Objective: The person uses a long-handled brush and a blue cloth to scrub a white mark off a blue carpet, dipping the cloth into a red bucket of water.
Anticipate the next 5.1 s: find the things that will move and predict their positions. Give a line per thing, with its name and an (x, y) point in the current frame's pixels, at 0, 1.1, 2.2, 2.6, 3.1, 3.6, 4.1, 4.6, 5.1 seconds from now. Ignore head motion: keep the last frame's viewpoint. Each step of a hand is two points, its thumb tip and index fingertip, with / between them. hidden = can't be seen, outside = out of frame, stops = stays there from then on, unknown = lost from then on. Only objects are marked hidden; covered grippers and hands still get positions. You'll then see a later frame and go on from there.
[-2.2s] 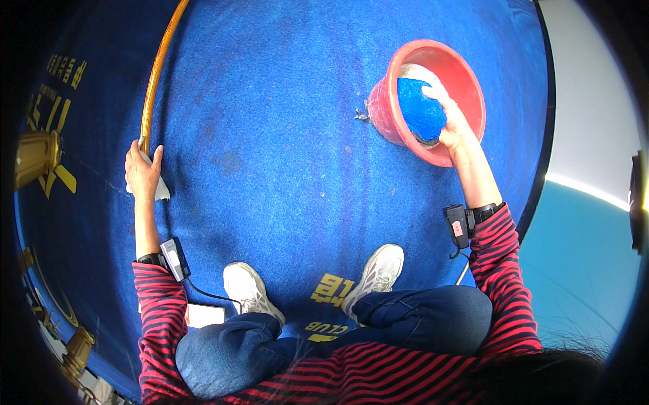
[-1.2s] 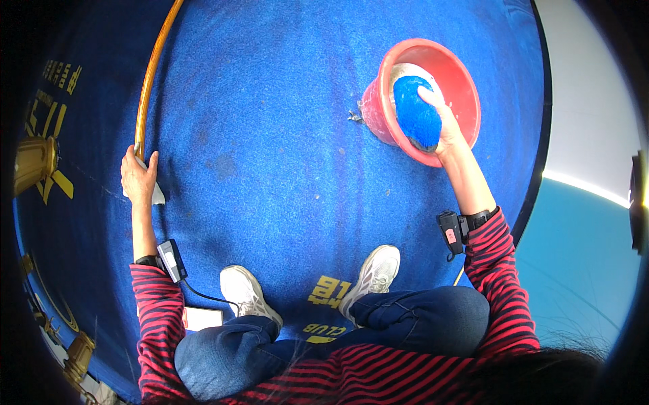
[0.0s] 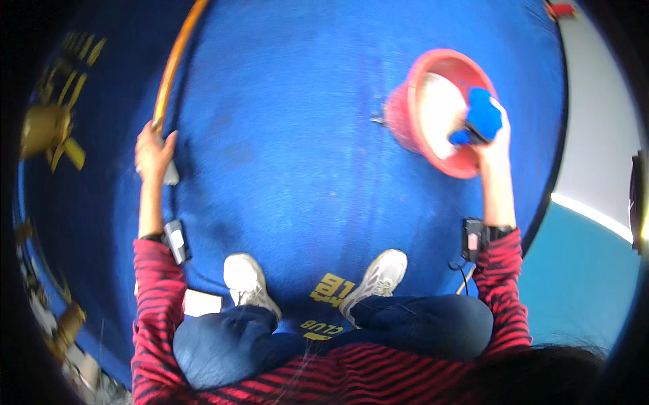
blue scrubbing brush: (480, 117) (324, 75) (251, 166) (239, 147) (241, 139) (238, 128) (236, 109) (241, 99) (230, 92)
long wooden-handled tool with pale head: (164, 93) (162, 125) (169, 126) (169, 124) (171, 127) stops
left hand: (173, 131)/(150, 119) (167, 138)/(153, 130) (172, 138)/(160, 132) (173, 138)/(161, 131) (174, 139)/(162, 132) (174, 138)/(163, 134) stops
right hand: (466, 114)/(472, 112) (300, 71)/(308, 50) (258, 175)/(236, 158) (244, 161)/(230, 143) (247, 151)/(231, 132) (242, 133)/(230, 118) (237, 113)/(230, 96) (242, 102)/(238, 88) (230, 95)/(228, 82)

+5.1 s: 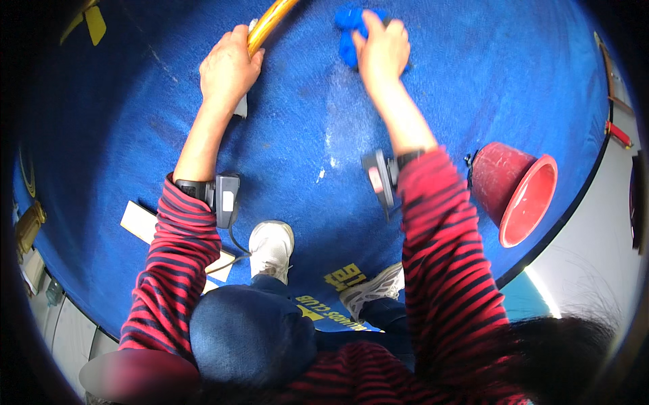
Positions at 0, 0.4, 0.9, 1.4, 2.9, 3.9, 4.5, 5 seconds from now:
blue scrubbing brush: (360, 35) (322, 71) (301, 72) (302, 79) (331, 147) (363, 131) (355, 125) (352, 137)
long wooden-handled tool with pale head: (259, 34) (260, 35) (248, 29) (249, 30) (246, 31) (238, 38) (234, 75) (233, 76)
left hand: (259, 51)/(244, 38) (263, 51)/(248, 36) (253, 41)/(235, 32) (260, 42)/(239, 31) (262, 33)/(236, 32) (251, 33)/(231, 24) (255, 31)/(231, 28) (256, 32)/(233, 30)
right hand: (356, 37)/(366, 24) (320, 74)/(321, 54) (292, 71)/(295, 55) (296, 82)/(291, 61) (330, 150)/(321, 135) (356, 141)/(347, 121) (358, 128)/(348, 112) (350, 143)/(340, 128)

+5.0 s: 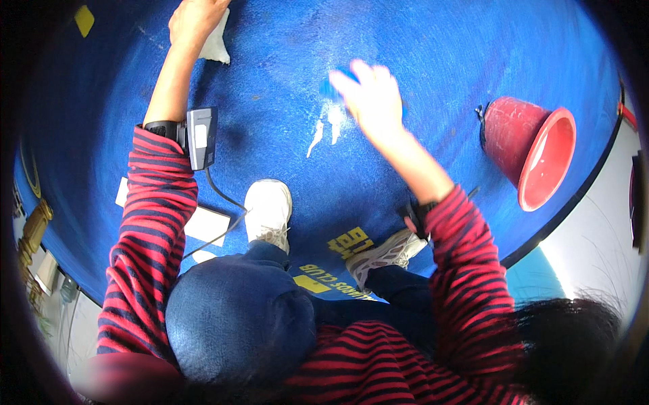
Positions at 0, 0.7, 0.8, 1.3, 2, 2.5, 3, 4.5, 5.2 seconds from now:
blue scrubbing brush: (350, 87) (358, 18) (347, 37) (349, 20) (343, 111) (336, 92) (333, 73) (376, 10) (344, 101)
long wooden-handled tool with pale head: (215, 35) (216, 34) (215, 33) (217, 37) (225, 41) outside (222, 3) outside (223, 3)
right hand: (348, 94)/(336, 77) (341, 19)/outside (340, 45)/(335, 24) (340, 32)/(337, 12) (339, 120)/(325, 98) (332, 104)/(322, 80) (328, 85)/(319, 66) (368, 13)/outside (335, 102)/(335, 80)

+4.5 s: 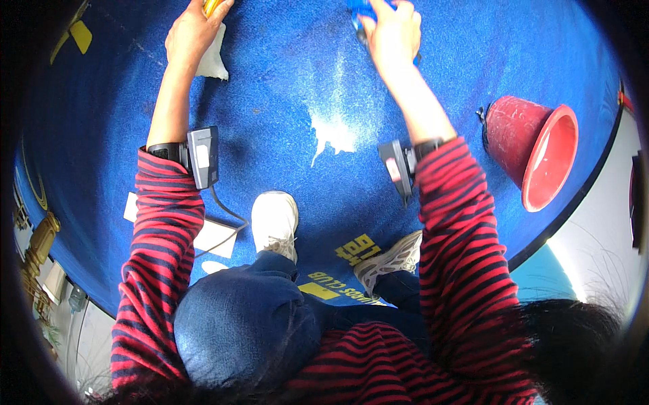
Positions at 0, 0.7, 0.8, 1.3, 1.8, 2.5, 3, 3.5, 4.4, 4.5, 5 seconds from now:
blue scrubbing brush: (371, 15) (344, 112) (345, 102) (348, 118) (342, 116) (322, 80) (321, 86) (322, 85) (276, 23) (290, 46) (288, 43)
long wooden-handled tool with pale head: (212, 9) (214, 18) (216, 54) (218, 57) (218, 56) (218, 55) (221, 59) (222, 59) (219, 58) (220, 58) (219, 53)
left hand: (228, 4)/(201, 5) (229, 4)/(205, 12) (231, 5)/(208, 11) (233, 2)/(208, 9) (231, 4)/(208, 10) (234, 2)/(210, 9) (233, 2)/(210, 11) (233, 4)/(212, 14) outside/(216, 8) outside/(216, 6) (232, 2)/(210, 8)
right hand: (364, 18)/outside (335, 113)/(333, 90) (338, 113)/(330, 94) (342, 129)/(332, 109) (337, 132)/(324, 108) (312, 91)/(299, 69) (317, 98)/(303, 77) (317, 97)/(300, 76) (268, 34)/(263, 20) (288, 60)/(278, 43) (283, 57)/(276, 39)

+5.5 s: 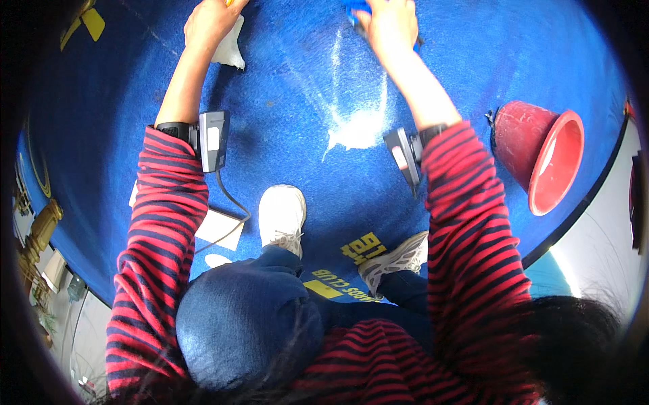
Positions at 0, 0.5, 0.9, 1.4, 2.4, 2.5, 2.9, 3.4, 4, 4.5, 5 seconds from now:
blue scrubbing brush: (369, 17) (372, 21) (391, 107) (363, 120) (398, 127) (400, 124) (397, 130) (390, 129) (392, 147) (397, 143) (390, 133)
right hand: (360, 19)/outside (361, 16)/outside (375, 119)/(384, 96) (350, 126)/(362, 117) (377, 140)/(394, 114) (380, 136)/(396, 110) (387, 135)/(393, 119) (383, 126)/(389, 107) (379, 149)/(382, 131) (387, 135)/(390, 116) (381, 131)/(388, 117)

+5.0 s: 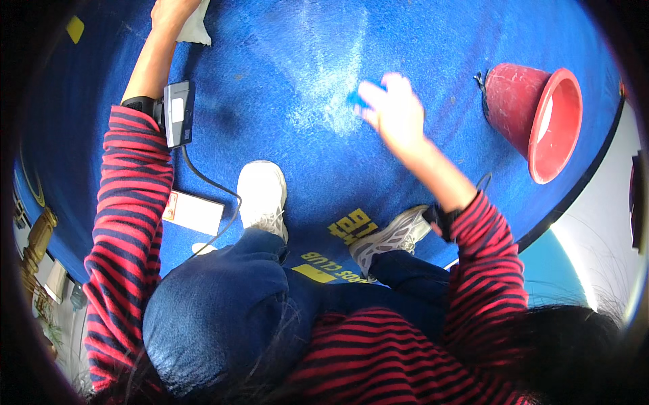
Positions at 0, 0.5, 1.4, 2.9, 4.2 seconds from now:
blue scrubbing brush: (371, 99) (371, 67) outside (356, 69) (335, 28)
right hand: (360, 98)/(367, 82) (361, 72)/(369, 57) (348, 4)/outside (345, 78)/(341, 57) (313, 36)/(315, 20)

